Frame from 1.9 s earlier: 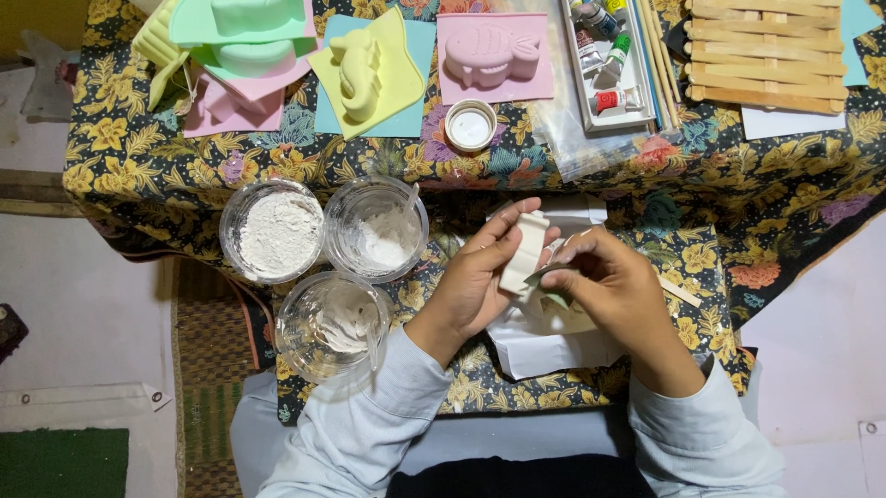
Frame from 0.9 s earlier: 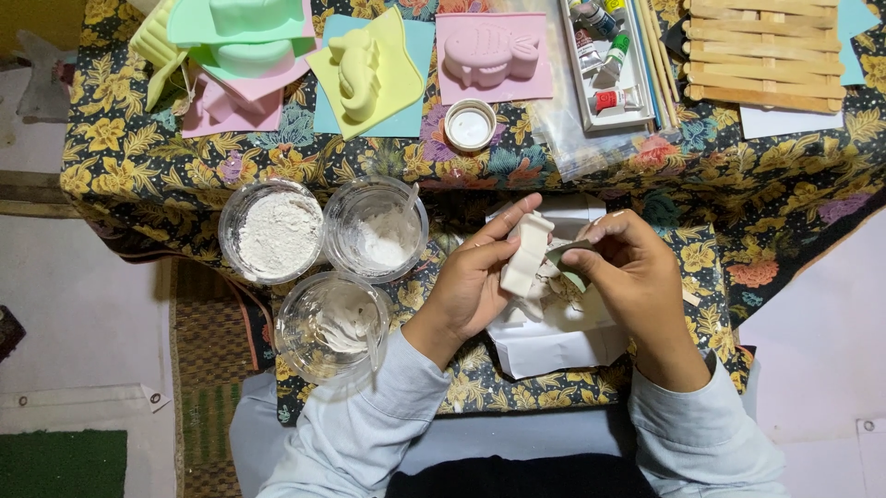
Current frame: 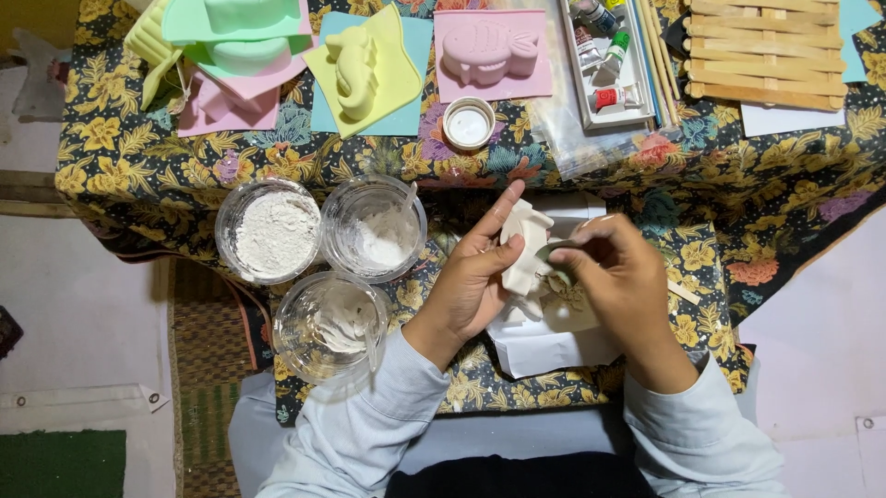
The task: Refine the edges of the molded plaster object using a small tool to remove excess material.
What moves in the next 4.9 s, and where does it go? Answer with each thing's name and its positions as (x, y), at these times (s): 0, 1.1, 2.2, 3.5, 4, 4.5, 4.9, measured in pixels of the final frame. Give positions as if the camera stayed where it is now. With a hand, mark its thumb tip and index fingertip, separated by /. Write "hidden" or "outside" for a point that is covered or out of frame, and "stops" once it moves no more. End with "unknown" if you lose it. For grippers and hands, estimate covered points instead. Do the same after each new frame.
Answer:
small green sandpaper piece: (558, 259) (557, 271) stops

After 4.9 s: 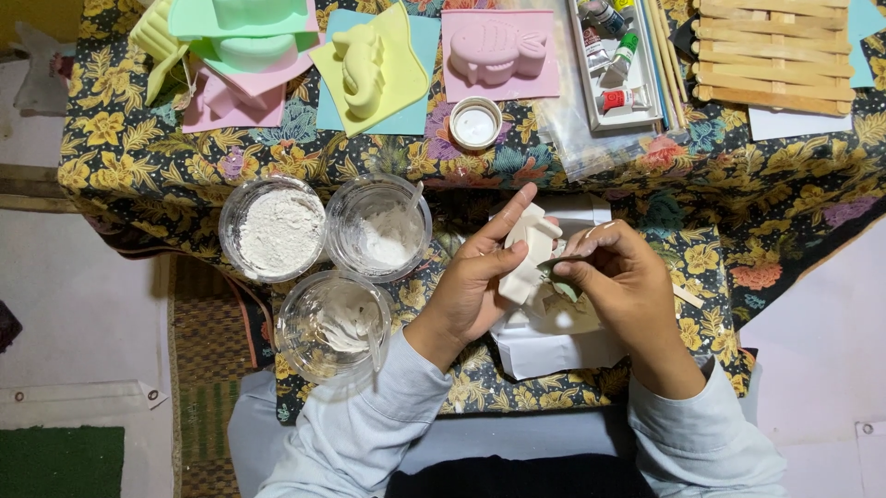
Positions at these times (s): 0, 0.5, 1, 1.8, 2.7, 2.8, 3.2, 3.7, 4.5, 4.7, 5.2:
white plaster dolphin: (530, 253) (526, 249) (524, 246) (531, 249) (536, 259) (535, 256) (536, 259) (536, 260) (526, 251) (523, 249) (510, 252)
small green sandpaper piece: (559, 273) (561, 277) (575, 263) (568, 274) (577, 270) (571, 277) (571, 280) (577, 272) (557, 282) (556, 292) (567, 283)
left hand: (527, 245)/(533, 190) (526, 244)/(530, 184) (538, 263)/(515, 181) (546, 276)/(518, 197) (553, 284)/(536, 208) (550, 279)/(533, 206) (553, 283)/(536, 208) (552, 285)/(534, 210) (540, 275)/(515, 198) (539, 272)/(508, 194) (510, 262)/(495, 179)
right hand: (560, 266)/(582, 257) (557, 270)/(583, 255) (569, 251)/(576, 244) (562, 258)/(570, 252) (566, 252)/(569, 252) (559, 263)/(561, 261) (557, 267)/(559, 267) (561, 254)/(565, 256) (548, 274)/(556, 262) (540, 291)/(551, 274) (552, 284)/(566, 267)

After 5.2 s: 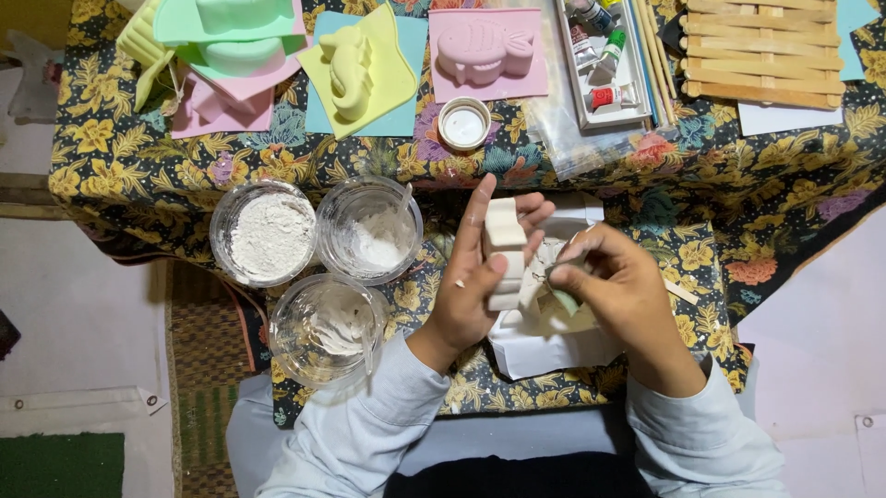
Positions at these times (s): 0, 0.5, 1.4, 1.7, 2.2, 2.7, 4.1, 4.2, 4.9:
white plaster dolphin: (505, 252) (500, 246) (531, 246) (534, 248) (532, 243) (533, 245) (539, 240) stops
small green sandpaper piece: (563, 281) (585, 269) (593, 260) (577, 263) (565, 271) stops
left hand: (505, 261)/(489, 178) (476, 235)/(514, 206) (536, 253)/(539, 203) (541, 262)/(539, 208) (538, 258)/(532, 204) (521, 242)/(534, 200) (540, 256)/(540, 208) stops
right hand: (548, 282)/(562, 265) (575, 258)/(593, 253) (583, 246)/(599, 239) (569, 256)/(591, 235) (557, 262)/(592, 228) (553, 261)/(590, 228) (563, 253)/(604, 224) stops

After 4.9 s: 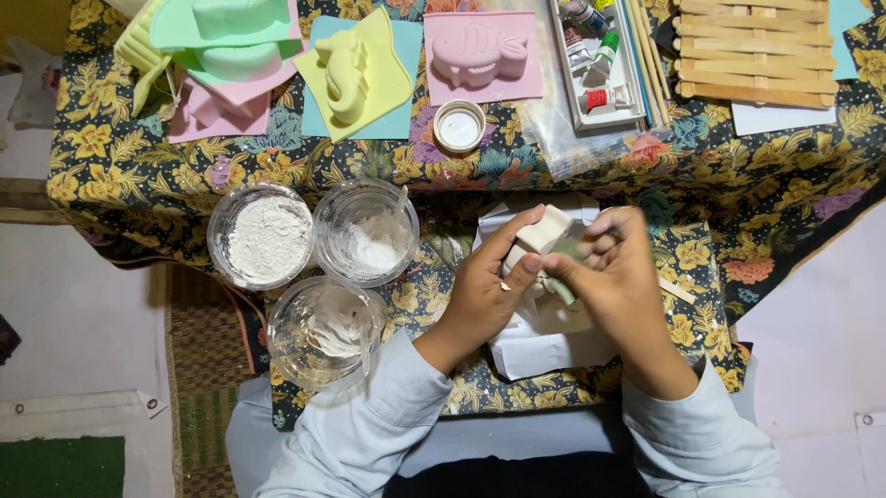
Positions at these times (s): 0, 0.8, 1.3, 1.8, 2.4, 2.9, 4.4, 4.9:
white plaster dolphin: (537, 242) (537, 244) (538, 252) (541, 253) (526, 248) (542, 253) (523, 255) (520, 252)
small green sandpaper piece: (563, 268) (573, 260) (586, 251) (576, 260) (610, 241) (636, 230) (660, 228) (650, 217)
left hand: (536, 255)/(537, 207) (536, 256)/(540, 212) (522, 241)/(541, 213) (529, 240)/(546, 216) (524, 255)/(546, 219) (538, 262)/(540, 210) (503, 230)/(534, 221) (496, 226)/(529, 224)
right hand: (554, 258)/(596, 226) (563, 253)/(601, 228) (588, 232)/(605, 227) (576, 241)/(593, 238) (634, 221)/(645, 222) (656, 218)/(671, 214) (646, 221)/(642, 199) (610, 233)/(637, 196)

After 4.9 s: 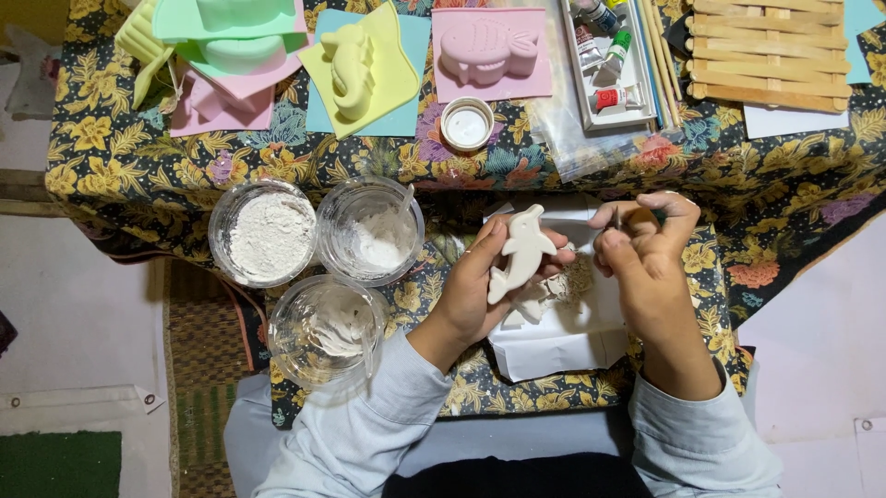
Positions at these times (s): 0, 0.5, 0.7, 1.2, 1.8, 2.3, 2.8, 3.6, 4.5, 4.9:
white plaster dolphin: (523, 252) (521, 250) (513, 249) (508, 242) (509, 244) (508, 244) (500, 239) (510, 243) (536, 255) (542, 256)
small green sandpaper piece: (655, 219) (618, 240) (620, 223) (571, 233) (579, 247) (574, 240) (571, 235) (588, 233) (599, 227) (605, 215)
left hand: (499, 226)/(533, 224) (499, 225)/(529, 229) (493, 222)/(534, 226) (478, 221)/(529, 210) (491, 224)/(536, 214) (484, 218)/(536, 217) (473, 215)/(525, 206) (489, 218)/(536, 215) (534, 245)/(532, 223) (539, 254)/(549, 225)
right hand: (614, 234)/(642, 198) (644, 221)/(631, 236) (633, 227)/(629, 240) (562, 251)/(574, 244) (579, 275)/(591, 267) (563, 259)/(574, 251) (566, 259)/(578, 248) (592, 245)/(611, 243) (599, 241)/(602, 237) (605, 235)/(610, 225)

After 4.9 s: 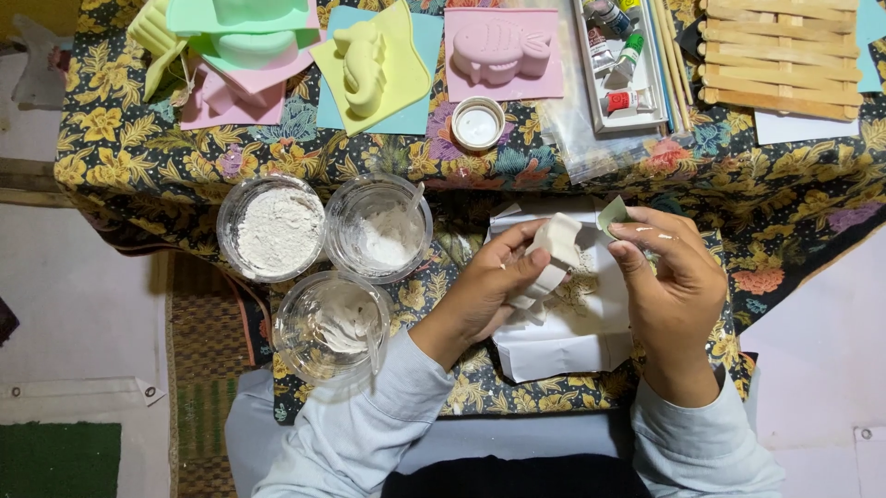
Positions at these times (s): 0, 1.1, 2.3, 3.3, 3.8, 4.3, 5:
white plaster dolphin: (548, 257) (544, 250) (546, 250) (531, 245) stops
small green sandpaper piece: (613, 217) (590, 232) (590, 230) (562, 237) (538, 254) (536, 256) (565, 234)
left hand: (546, 255)/(556, 227) (557, 286)/(544, 202) (562, 290)/(545, 201) (511, 229)/(548, 206) (511, 228)/(548, 200) (510, 225)/(545, 196) (519, 225)/(555, 198)
right hand: (613, 237)/(619, 228) (596, 235)/(589, 235) (591, 239)/(586, 234) (577, 238)/(571, 242) (555, 257)/(542, 258) (552, 258)/(544, 266) (578, 240)/(575, 244)

